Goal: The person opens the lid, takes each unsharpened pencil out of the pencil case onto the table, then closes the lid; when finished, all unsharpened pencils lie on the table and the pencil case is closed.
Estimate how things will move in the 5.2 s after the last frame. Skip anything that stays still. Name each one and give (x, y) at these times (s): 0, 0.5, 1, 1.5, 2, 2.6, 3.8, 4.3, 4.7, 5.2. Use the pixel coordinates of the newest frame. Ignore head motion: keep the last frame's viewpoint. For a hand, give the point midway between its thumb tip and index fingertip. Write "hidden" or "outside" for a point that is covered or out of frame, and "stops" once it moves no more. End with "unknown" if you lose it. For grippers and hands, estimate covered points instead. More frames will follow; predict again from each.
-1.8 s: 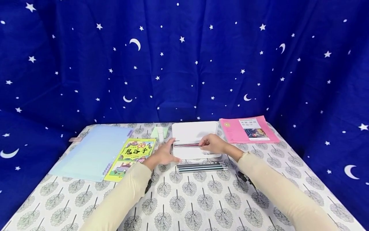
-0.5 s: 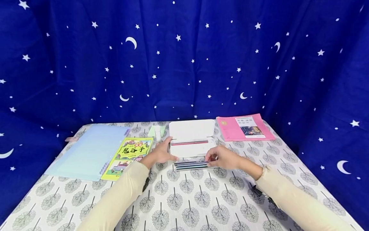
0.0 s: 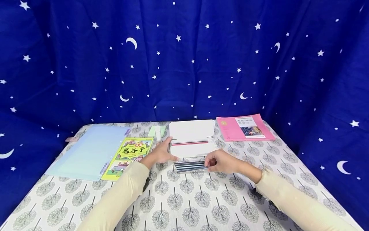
pink striped pencil: (191, 143) (191, 143) (191, 143) (191, 143) (191, 143) (192, 144) (192, 145) (195, 152) (197, 160) (200, 169)
right hand: (213, 170) (214, 171) (213, 170) (211, 160) (204, 146) (204, 149) (204, 147) (208, 153) (212, 161) (214, 170)

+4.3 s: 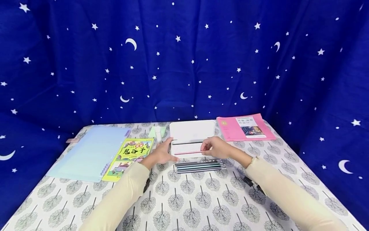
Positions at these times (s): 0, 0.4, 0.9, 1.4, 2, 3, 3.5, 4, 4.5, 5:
pink striped pencil: (195, 152) (197, 160) (201, 169) (200, 171) stops
right hand: (208, 154) (212, 161) (214, 170) (214, 172) (212, 171) (203, 145) (203, 150) stops

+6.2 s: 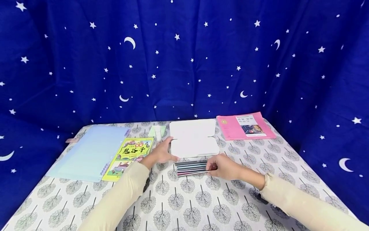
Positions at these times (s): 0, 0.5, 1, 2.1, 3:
right hand: (214, 175) (214, 175) (216, 155) (220, 140) (219, 145)

